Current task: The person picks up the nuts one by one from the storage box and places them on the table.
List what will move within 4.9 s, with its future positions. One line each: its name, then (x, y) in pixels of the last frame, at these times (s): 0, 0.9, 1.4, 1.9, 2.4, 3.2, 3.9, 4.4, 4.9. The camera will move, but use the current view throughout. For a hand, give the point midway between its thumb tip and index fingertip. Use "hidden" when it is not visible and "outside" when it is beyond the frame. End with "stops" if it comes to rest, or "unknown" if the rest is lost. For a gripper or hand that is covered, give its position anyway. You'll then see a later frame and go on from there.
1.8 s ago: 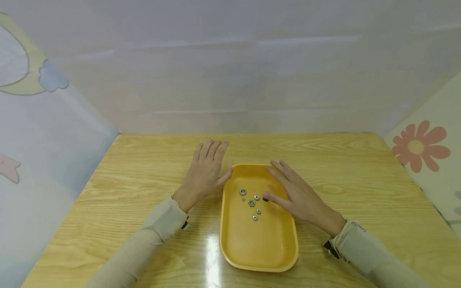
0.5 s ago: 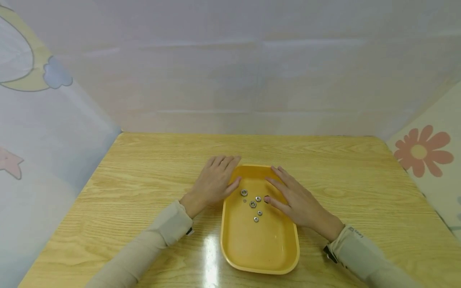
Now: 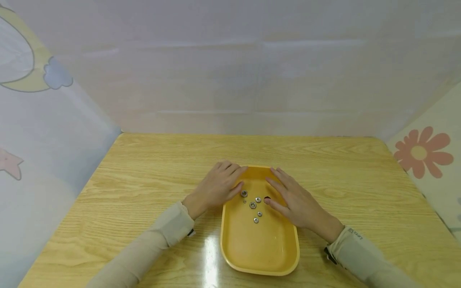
large silver hex nut: (244, 194) (244, 194) (244, 194) (244, 192) (244, 192) (245, 189) (247, 183) (238, 176) (227, 170)
left hand: (250, 176) (254, 188) (254, 193) (252, 196) (251, 197) (252, 194) (254, 187) (244, 179) (234, 173)

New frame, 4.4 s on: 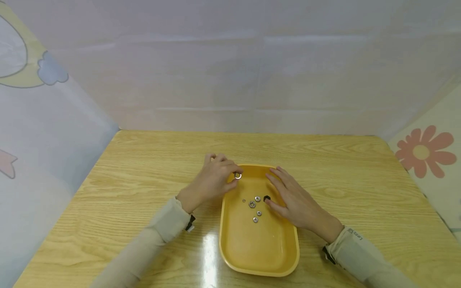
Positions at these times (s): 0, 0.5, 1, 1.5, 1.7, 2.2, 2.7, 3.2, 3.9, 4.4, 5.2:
large silver hex nut: (238, 175) (227, 169) (217, 169) (210, 168) (206, 168) (199, 168) (194, 169) (190, 168) stops
left hand: (244, 178) (233, 172) (224, 171) (217, 171) (213, 171) (206, 171) (201, 172) (197, 172) (195, 173) (199, 170) (210, 172)

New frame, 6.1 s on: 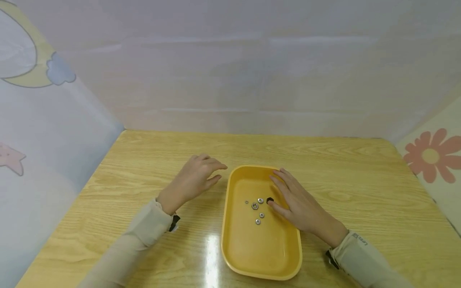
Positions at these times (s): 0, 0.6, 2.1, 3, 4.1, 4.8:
left hand: (228, 174) (240, 180) (257, 194) (256, 199) (251, 202) (250, 202)

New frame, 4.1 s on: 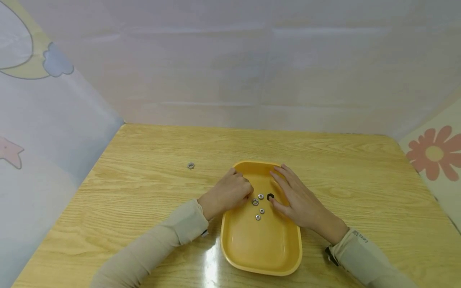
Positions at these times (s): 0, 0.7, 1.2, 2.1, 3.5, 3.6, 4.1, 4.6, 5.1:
tiny silver nut: hidden hidden hidden (250, 192) (234, 171) (232, 170) (223, 168) (210, 165) (198, 162)
left hand: (251, 198) (250, 198) (252, 198) (257, 195) (242, 173) (240, 173) (230, 170) (217, 167) (205, 164)

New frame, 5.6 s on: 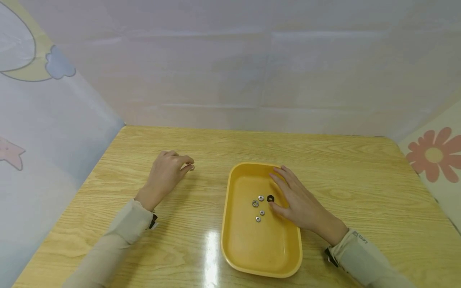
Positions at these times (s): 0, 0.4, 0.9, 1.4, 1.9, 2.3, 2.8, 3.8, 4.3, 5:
tiny silver nut: (190, 165) (185, 166) (179, 168) (177, 170) (176, 172) (177, 174) hidden hidden hidden hidden
left hand: (197, 168) (190, 168) (184, 170) (182, 173) (180, 174) (180, 175) stops

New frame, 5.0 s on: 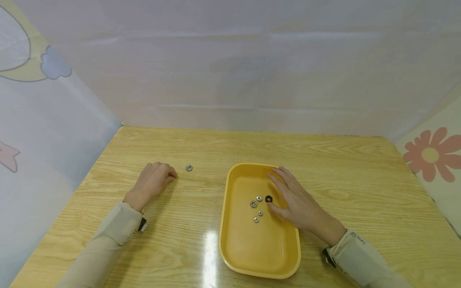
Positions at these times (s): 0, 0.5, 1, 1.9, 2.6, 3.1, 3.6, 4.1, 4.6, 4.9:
left hand: (179, 178) (179, 179) (179, 179) (179, 175) (191, 173) (201, 172) (214, 172) (223, 174) (232, 178) (238, 181)

